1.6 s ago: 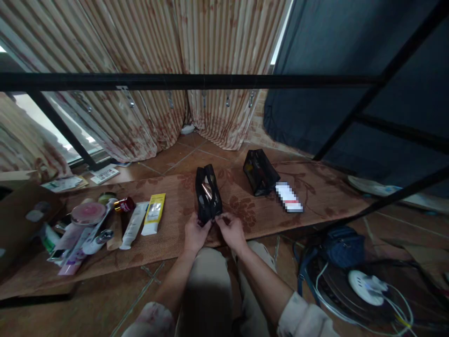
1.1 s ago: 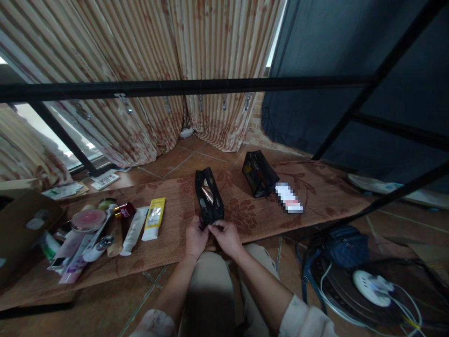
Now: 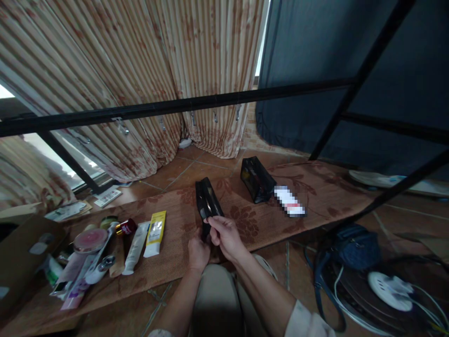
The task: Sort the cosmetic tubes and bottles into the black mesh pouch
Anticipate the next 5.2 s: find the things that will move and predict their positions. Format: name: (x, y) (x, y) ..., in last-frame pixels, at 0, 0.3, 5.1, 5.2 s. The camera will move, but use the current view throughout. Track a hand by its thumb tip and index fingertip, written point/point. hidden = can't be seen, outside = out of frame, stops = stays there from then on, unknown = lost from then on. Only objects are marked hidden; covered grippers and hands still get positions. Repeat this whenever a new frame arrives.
black mesh pouch: (208, 203) (206, 201) (238, 186) (238, 186)
left hand: (209, 237)/(210, 232) (208, 239)/(210, 234) (125, 271)/(123, 257) (26, 298)/(21, 285)
right hand: (209, 218)/(205, 225) (207, 216)/(202, 222) (219, 235)/(219, 233) (219, 235)/(219, 234)

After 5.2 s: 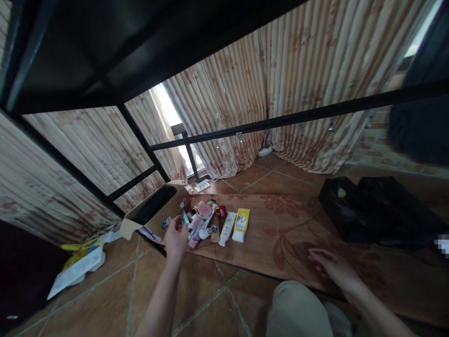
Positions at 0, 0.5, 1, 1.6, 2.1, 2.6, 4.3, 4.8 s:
black mesh pouch: (151, 207) (152, 203) (148, 175) (309, 214) (308, 210) (313, 217) (295, 219) (295, 225)
left hand: (188, 224)/(185, 216) (157, 213)/(156, 213) (145, 195)/(145, 195) (314, 224)/(307, 218) (318, 224)/(323, 226) (296, 225)/(283, 207) (278, 229)/(275, 202) (274, 228)/(282, 212)
right hand: (311, 252)/(309, 251) (309, 253)/(308, 252) (306, 248)/(303, 247) (317, 239)/(312, 231) (307, 235)/(309, 223) (313, 236)/(321, 221) (311, 229)/(328, 220) (328, 240)/(321, 227)

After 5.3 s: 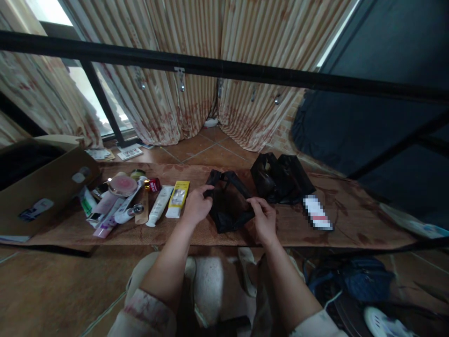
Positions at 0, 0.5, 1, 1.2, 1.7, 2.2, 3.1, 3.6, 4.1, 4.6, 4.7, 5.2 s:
white bottle with silver cap: (126, 214) (126, 214) (134, 212) (130, 208) (187, 189) (193, 195) stops
round pink compact: (123, 184) (123, 184) (123, 184) (123, 184) (123, 184) (123, 184) (150, 189) (190, 213) (186, 214) stops
shiny red and amber jar: (152, 185) (152, 185) (152, 185) (152, 185) (152, 185) (152, 185) (152, 185) (152, 185) (152, 185) (149, 183) (137, 180) (103, 194)
left hand: (207, 199)/(214, 188) (210, 189)/(213, 184) (132, 220)/(136, 207) (133, 213)/(136, 206) (193, 189)/(192, 190) (188, 199)/(190, 184) (150, 193)/(145, 186) (186, 208)/(182, 202) (145, 189)/(143, 180) (149, 184)/(143, 177) (139, 186)/(130, 178) (75, 215)/(78, 209)
right hand: (252, 200)/(246, 202) (251, 201)/(244, 200) (245, 203)/(242, 202) (243, 203)/(241, 202) (240, 204)/(239, 202) stops

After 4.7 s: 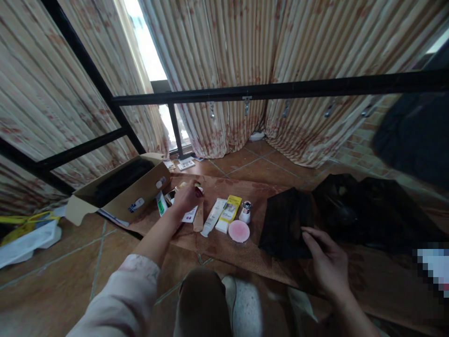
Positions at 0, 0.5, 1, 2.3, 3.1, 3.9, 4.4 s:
shiny red and amber jar: (198, 190) (182, 194) (152, 203) stops
long pale pink tube: (176, 210) (176, 210) (176, 210) (176, 210) (199, 200) stops
small pink and purple tube: (173, 227) (173, 227) (173, 227) (194, 220) hidden (192, 220) (192, 220)
small flat white bottle with gold cap: hidden (180, 200) (180, 200) (180, 200) (180, 200) (182, 200) (199, 205)
left hand: (199, 195)/(193, 188) (156, 212)/(158, 207) (188, 197)/(181, 194) (194, 221)/(187, 214) (195, 214)/(190, 210) (185, 209)/(178, 209) (196, 208)/(194, 207)

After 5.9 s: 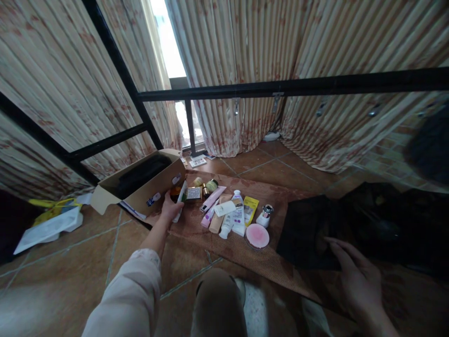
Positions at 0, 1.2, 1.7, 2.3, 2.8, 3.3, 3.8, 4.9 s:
long pale pink tube: (213, 198) (213, 198) (213, 198) (213, 198) (213, 198) (213, 198) (213, 198) (223, 195)
green and white tube: (180, 200) (196, 192) (196, 192) (196, 192) (196, 192) (196, 192) (195, 193) (193, 194)
small rectangular makeup palette: (194, 193) (202, 195) (209, 208) (207, 205) stops
round green jar: (211, 186) (211, 186) (211, 186) (216, 181) (210, 180) (170, 200) stops
left hand: (182, 203)/(170, 190) (201, 203)/(203, 190) (205, 215)/(214, 200) (220, 183)/(216, 178) (211, 184)/(206, 177) (176, 203)/(166, 193) (193, 205)/(183, 201) (226, 201)/(221, 199)

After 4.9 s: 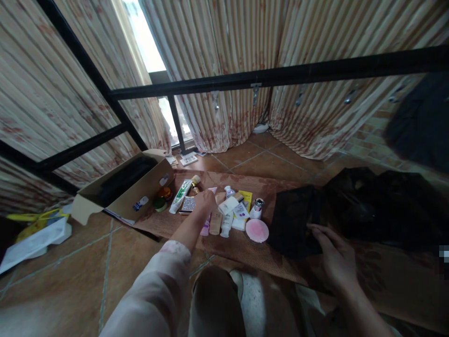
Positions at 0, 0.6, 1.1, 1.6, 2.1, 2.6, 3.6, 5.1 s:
long pale pink tube: (211, 193) (175, 184) (174, 194) stops
small pink and purple tube: (206, 227) (206, 227) (206, 227) (206, 227) (206, 227) (206, 227) (208, 214) (208, 227)
left hand: (216, 199)/(211, 197) (178, 190)/(175, 185) (172, 205)/(166, 195) (171, 215)/(165, 214) (177, 211)/(171, 209) (174, 218)/(168, 215) (215, 215)/(213, 210) (201, 194)/(203, 189)

